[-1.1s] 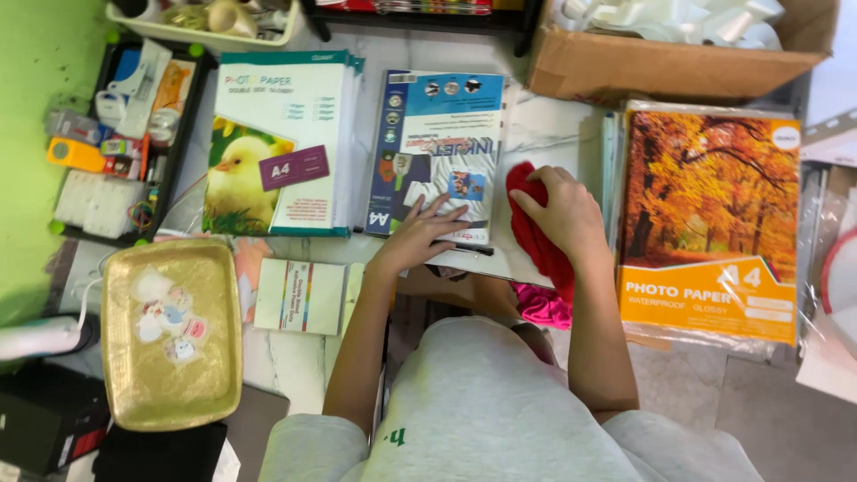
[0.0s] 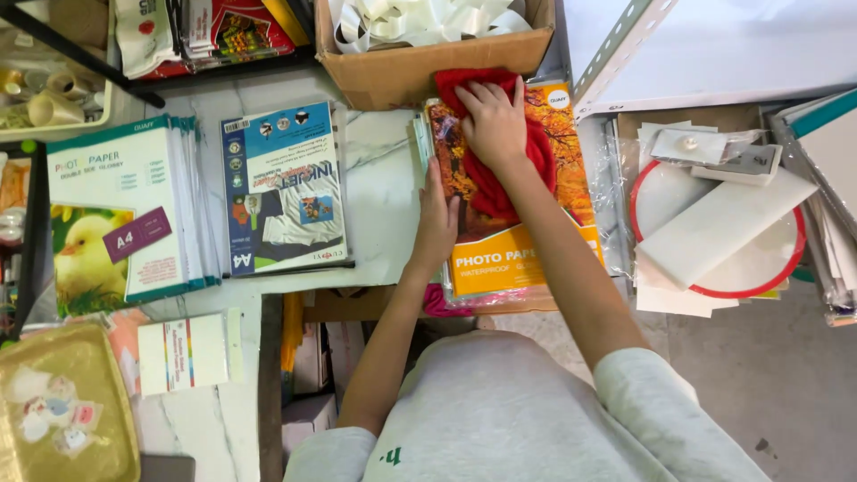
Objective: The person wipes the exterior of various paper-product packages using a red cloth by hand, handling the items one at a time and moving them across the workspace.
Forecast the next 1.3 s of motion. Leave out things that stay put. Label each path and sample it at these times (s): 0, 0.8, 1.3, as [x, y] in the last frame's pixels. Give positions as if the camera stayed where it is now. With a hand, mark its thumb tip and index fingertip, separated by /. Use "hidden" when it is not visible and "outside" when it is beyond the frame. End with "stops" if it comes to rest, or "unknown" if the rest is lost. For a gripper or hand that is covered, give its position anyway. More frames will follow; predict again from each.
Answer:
red cloth: [498, 145] [551, 138] [576, 213]
left hand: [458, 198]/[431, 161] [478, 186]/[442, 154] [461, 183]/[436, 155]
right hand: [464, 121]/[456, 90] [516, 125]/[521, 87] [541, 201]/[551, 161]

